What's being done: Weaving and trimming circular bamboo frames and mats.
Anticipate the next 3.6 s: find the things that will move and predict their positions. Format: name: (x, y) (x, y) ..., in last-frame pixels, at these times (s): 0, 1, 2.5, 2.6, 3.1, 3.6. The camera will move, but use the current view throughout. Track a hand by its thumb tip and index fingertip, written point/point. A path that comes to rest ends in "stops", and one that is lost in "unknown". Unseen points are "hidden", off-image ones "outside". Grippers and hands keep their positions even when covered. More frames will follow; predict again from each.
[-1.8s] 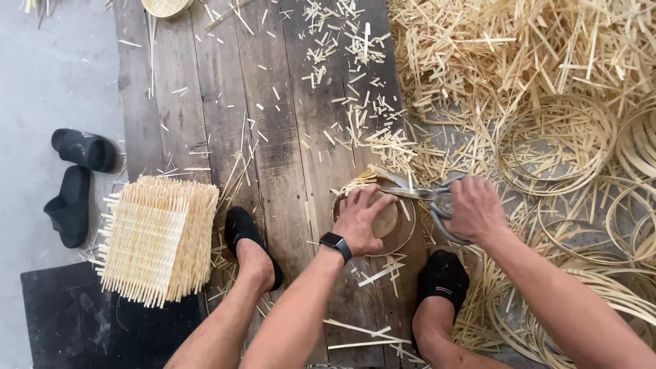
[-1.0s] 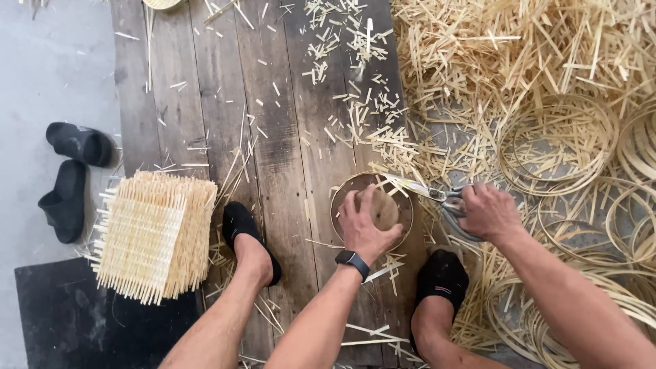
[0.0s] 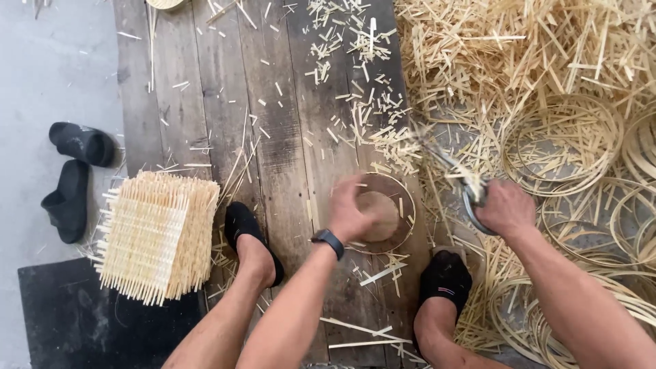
large metal scissors: (463, 179) (474, 187) stops
round wooden mold: (375, 213) (386, 217) (398, 221) (406, 228) (439, 217) hidden
round woven bamboo tray: (374, 212) (386, 215) (382, 212) (373, 217) (325, 144) outside
left hand: (388, 223)/(374, 179) (349, 206)/(344, 204) (359, 201)/(367, 198) (341, 196)/(352, 193) (298, 186)/(305, 183) unknown
right hand: (478, 205)/(491, 198) (423, 225)/(428, 222) (407, 232)/(421, 201) (420, 229)/(425, 200) (460, 219)/(459, 200) (432, 226)/(430, 205)

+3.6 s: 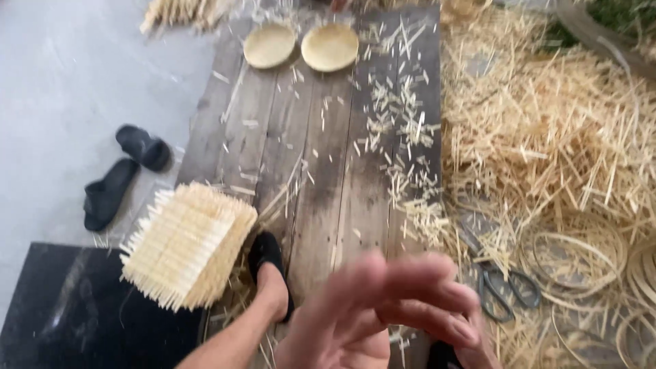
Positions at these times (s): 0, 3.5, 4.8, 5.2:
woven bamboo mat: (179, 246) (179, 246) (128, 181) (404, 239)

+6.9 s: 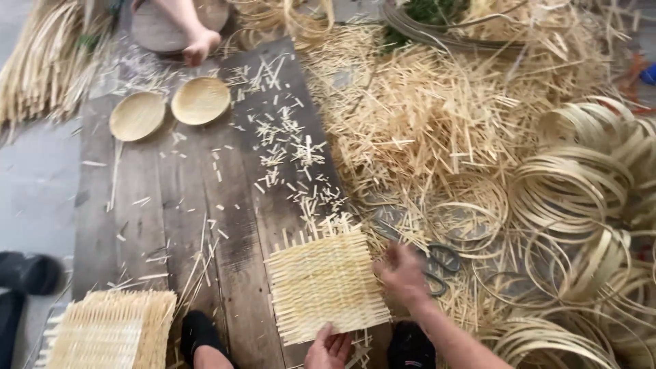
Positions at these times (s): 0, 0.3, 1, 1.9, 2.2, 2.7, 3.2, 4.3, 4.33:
woven bamboo mat: (326, 285) (310, 291) stops
thin bamboo hoop: hidden hidden hidden (329, 295) (313, 295) (325, 291) (319, 287) (321, 289) (322, 292)
left hand: (326, 324)/(330, 325) (357, 326)/(361, 334) (320, 256)/(333, 286) (270, 259)/(274, 276) (255, 258)/(257, 275) (285, 295)/(280, 290) (283, 296)/(276, 292) (281, 286)/(279, 288) (282, 284)/(279, 288)
right hand: (378, 259)/(391, 241) (503, 228)/(512, 221) (330, 301)/(338, 302) (370, 241)/(366, 262) (359, 248)/(353, 260) (356, 274)/(358, 267) (350, 269)/(356, 265) stops

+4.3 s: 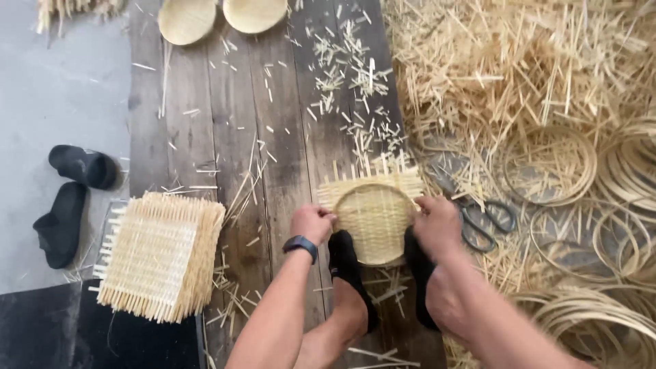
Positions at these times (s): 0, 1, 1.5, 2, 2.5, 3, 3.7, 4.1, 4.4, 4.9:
large metal scissors: (469, 209) (469, 209) (469, 209) (469, 209) (469, 211) (465, 211) (443, 210) (431, 206) (454, 205) (448, 208)
round wooden mold: hidden hidden hidden hidden (376, 210) (394, 216) (391, 221) (391, 223) (383, 219) (384, 216)
woven bamboo mat: (373, 217) (374, 190) (378, 212) (435, 208) (412, 197) (429, 199) (427, 202) (427, 204) (419, 197) (417, 194)
left hand: (334, 209)/(330, 212) (358, 179)/(363, 181) (362, 179)/(355, 185) (382, 220)/(388, 203) (397, 202)/(359, 176) (407, 251)/(415, 203) (409, 234)/(386, 190) (404, 244)/(397, 194) (408, 230)/(374, 186) (409, 233)/(378, 186)
right hand: (409, 206)/(416, 201) (378, 183)/(375, 178) (383, 180)/(385, 186) (524, 235)/(526, 243) (480, 226)/(487, 208) (465, 233)/(477, 217) (446, 221)/(463, 211) (443, 214)/(462, 208) (461, 214)/(479, 211) (452, 215)/(467, 205)

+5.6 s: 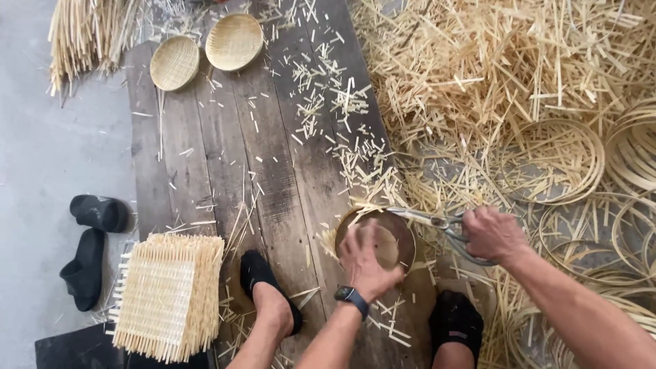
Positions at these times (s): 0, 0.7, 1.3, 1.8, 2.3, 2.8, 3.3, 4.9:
large metal scissors: (445, 223) (424, 221) (443, 225) (454, 220) (447, 217) (468, 212) stops
round wooden mold: (377, 244) (382, 250) (377, 246) (378, 248) (378, 257) (390, 267) (391, 258) (429, 249)
woven bamboo mat: (375, 243) (381, 248) (377, 245) (378, 247) (377, 257) (390, 266) (392, 257) (379, 254)
left hand: (394, 277)/(381, 226) (389, 283)/(394, 234) (401, 264)/(374, 218) (397, 269)/(385, 223) (388, 284)/(394, 240) (387, 225)/(381, 224) (353, 244)/(349, 245) (336, 234)/(343, 241)
right hand: (459, 229)/(477, 228) (440, 230)/(458, 216) (457, 231)/(476, 228) (464, 232)/(484, 230) (467, 231)/(480, 227) (416, 243)/(417, 245) (429, 258)/(431, 256) (450, 250)/(440, 234)

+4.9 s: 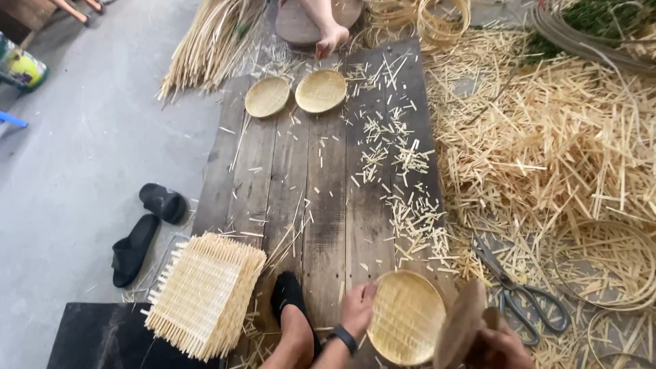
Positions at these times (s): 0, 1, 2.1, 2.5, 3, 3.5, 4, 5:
round wooden mold: (461, 326) (416, 305) hidden hidden hidden hidden hidden hidden
woven bamboo mat: (406, 317) (322, 97) stops
woven bamboo mat: (198, 296) (198, 296) (404, 313) (404, 311) (408, 304) (432, 307) stops
thin bamboo hoop: hidden hidden hidden hidden hidden hidden (472, 359) (454, 338)
left hand: (371, 283)/(374, 293) (377, 292)/(371, 282) (405, 364)/(413, 345) (367, 307)/(362, 298) (366, 304)/(343, 291) (375, 263)/(381, 268) (409, 289)/(428, 298) (404, 274)/(409, 292)
right hand: (485, 332)/(473, 313) (449, 321)/(450, 314) (473, 310)/(458, 316) (446, 315)/(450, 312) (584, 312)/(599, 302) (554, 324)/(546, 320) (481, 290)/(481, 282) (510, 288)/(493, 299)

